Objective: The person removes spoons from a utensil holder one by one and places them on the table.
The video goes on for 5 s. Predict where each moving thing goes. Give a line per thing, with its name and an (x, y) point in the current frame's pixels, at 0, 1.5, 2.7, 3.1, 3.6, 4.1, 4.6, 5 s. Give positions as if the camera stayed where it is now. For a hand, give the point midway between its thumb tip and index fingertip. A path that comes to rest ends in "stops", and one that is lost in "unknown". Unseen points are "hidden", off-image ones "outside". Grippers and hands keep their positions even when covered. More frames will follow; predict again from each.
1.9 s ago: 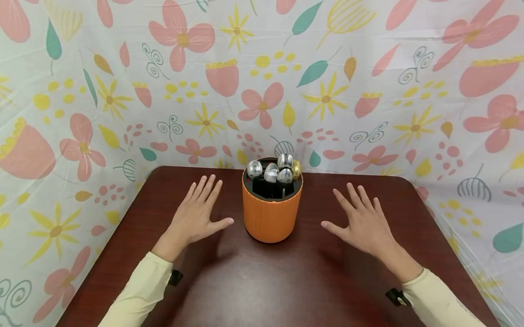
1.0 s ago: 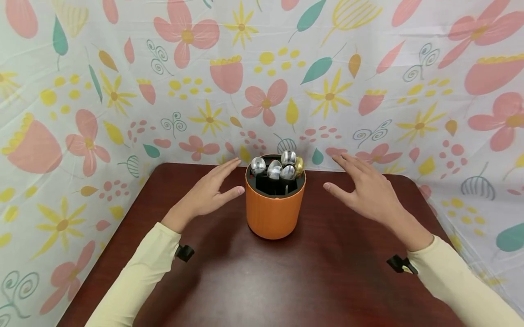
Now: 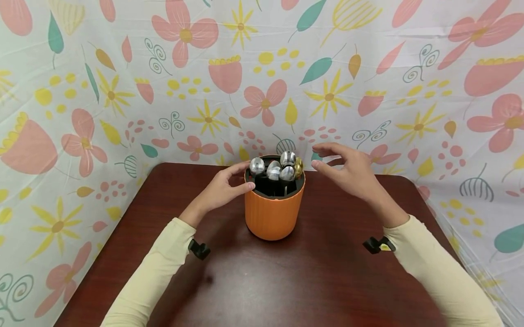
ornate gold spoon: (298, 166) (298, 165) (298, 164) (298, 161) (298, 154) (299, 141) (302, 130) (306, 120)
right hand: (322, 156) (307, 167) (308, 162) (309, 157) (312, 148) (312, 133) (317, 117) (322, 101)

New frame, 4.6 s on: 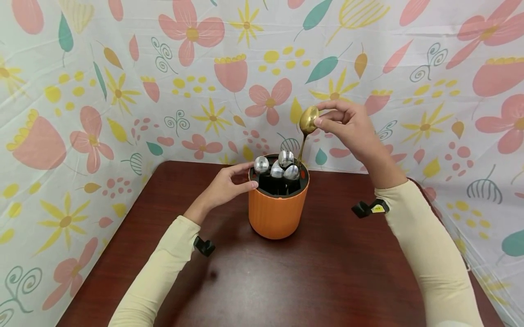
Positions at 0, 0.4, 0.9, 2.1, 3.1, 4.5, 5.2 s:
ornate gold spoon: (307, 129) (311, 120) (329, 120) (333, 170) (324, 204) (317, 221) (314, 223)
right hand: (322, 116) (328, 100) (346, 98) (347, 149) (335, 185) (326, 200) (324, 201)

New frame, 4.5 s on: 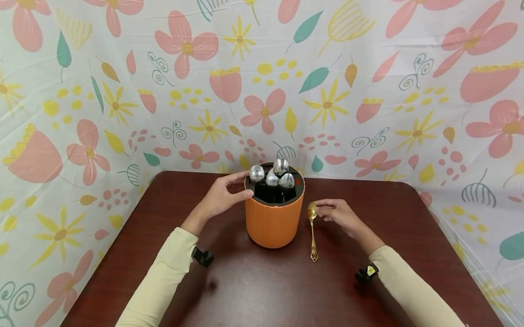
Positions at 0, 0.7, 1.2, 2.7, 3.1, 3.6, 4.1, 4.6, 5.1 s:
right hand: (322, 206) (320, 207) (318, 207) (322, 213) (328, 203) (330, 182) (322, 171) (309, 175) (302, 181)

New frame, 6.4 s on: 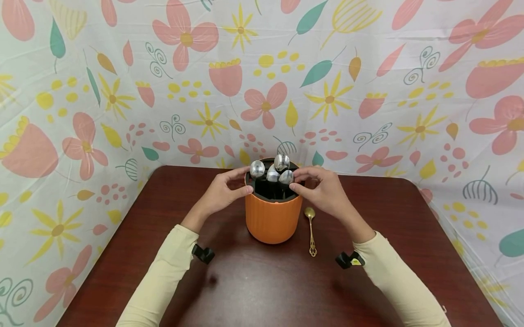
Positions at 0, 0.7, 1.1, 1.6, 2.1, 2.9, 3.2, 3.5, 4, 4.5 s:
oval silver spoon: (286, 178) (285, 177) (286, 176) (287, 170) (287, 164) (286, 144) (295, 136) (311, 136) (332, 146) (332, 165)
right hand: (300, 182) (300, 180) (301, 176) (303, 171) (303, 163) (306, 132) (314, 122) (330, 119) (352, 128) (348, 146)

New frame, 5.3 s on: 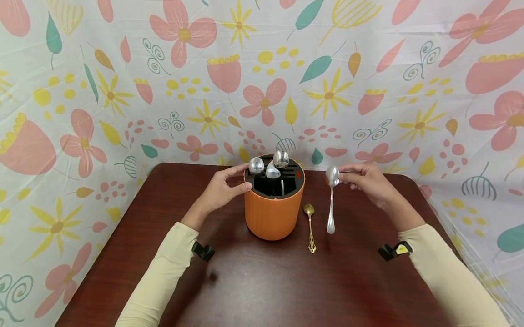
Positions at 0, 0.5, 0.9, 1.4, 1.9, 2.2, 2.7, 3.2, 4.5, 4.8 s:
oval silver spoon: (332, 193) (329, 206) (327, 214) (327, 219) (326, 220) stops
right hand: (344, 174) (341, 186) (340, 193) (339, 198) (337, 200) (337, 200) (334, 202) (333, 202) (341, 201) (342, 188)

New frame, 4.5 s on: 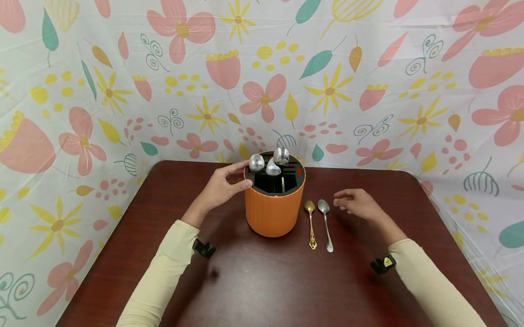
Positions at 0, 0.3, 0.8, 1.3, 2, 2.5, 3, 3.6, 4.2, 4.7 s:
square-headed silver spoon: (281, 156) (281, 156) (281, 156) (281, 156) (281, 156) (281, 156) (282, 157) (285, 157) (289, 153) (290, 139)
right hand: (342, 198) (343, 185) (332, 163) (314, 154) (298, 156) (293, 158) (295, 158) (299, 157) (304, 146) (307, 127)

